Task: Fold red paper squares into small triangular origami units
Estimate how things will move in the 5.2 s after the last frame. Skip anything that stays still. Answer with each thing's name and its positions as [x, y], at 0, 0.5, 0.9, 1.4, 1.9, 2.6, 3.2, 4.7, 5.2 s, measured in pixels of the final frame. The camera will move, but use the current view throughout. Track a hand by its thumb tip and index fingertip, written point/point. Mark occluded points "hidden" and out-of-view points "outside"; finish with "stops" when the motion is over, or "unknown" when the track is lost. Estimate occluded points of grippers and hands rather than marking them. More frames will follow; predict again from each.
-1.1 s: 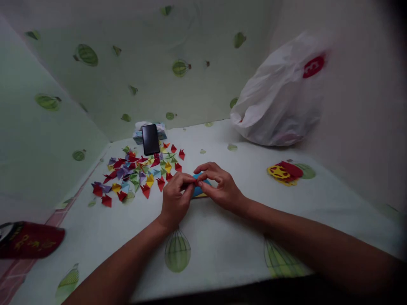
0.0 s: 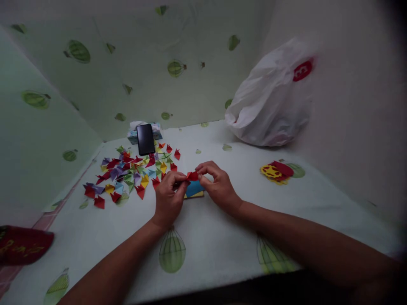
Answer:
red folded origami paper: [193, 176] [190, 178] [190, 178] [190, 178] [193, 178] [193, 178] [192, 181] [192, 189] [192, 190]
right hand: [199, 176]/[200, 179] [194, 179]/[194, 180] [193, 179]/[194, 181] [196, 178]/[196, 182] [195, 179]/[201, 181] [193, 179]/[202, 182] [194, 185]/[202, 191] [190, 182]/[196, 184] [191, 183]/[196, 185]

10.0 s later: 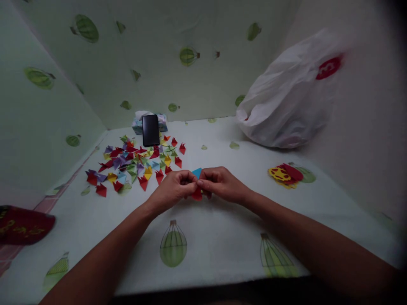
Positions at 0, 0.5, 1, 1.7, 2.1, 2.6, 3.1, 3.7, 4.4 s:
red folded origami paper: [197, 191] [201, 173] [195, 174] [192, 178] [192, 177] [194, 173] [193, 175] [193, 172] [196, 176]
left hand: [199, 185]/[199, 187] [198, 170]/[192, 168] [197, 173]/[191, 172] [188, 171]/[184, 172] [187, 170]/[184, 170] [194, 172]/[191, 168] [194, 172]/[193, 173] [195, 173]/[192, 169] [197, 178]/[192, 168]
right hand: [197, 183]/[204, 190] [207, 165]/[212, 176] [201, 172]/[205, 181] [195, 183]/[201, 189] [196, 181]/[202, 187] [198, 177]/[202, 185] [196, 181]/[201, 189] [203, 168]/[206, 181] [195, 177]/[199, 177]

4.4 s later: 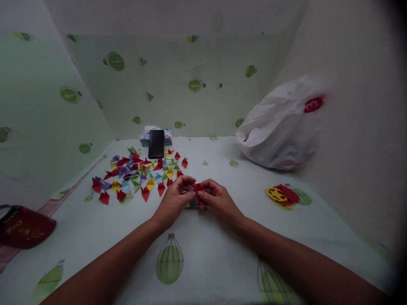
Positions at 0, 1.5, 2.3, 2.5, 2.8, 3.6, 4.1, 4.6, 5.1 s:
red folded origami paper: [197, 190] [198, 199] [198, 200] [197, 196] [196, 194] [196, 196] stops
left hand: [198, 191]/[194, 182] [199, 189]/[200, 192] [201, 191]/[200, 193] [199, 191]/[198, 193] [196, 188]/[194, 190] [198, 188]/[195, 190] [198, 188]/[196, 191] stops

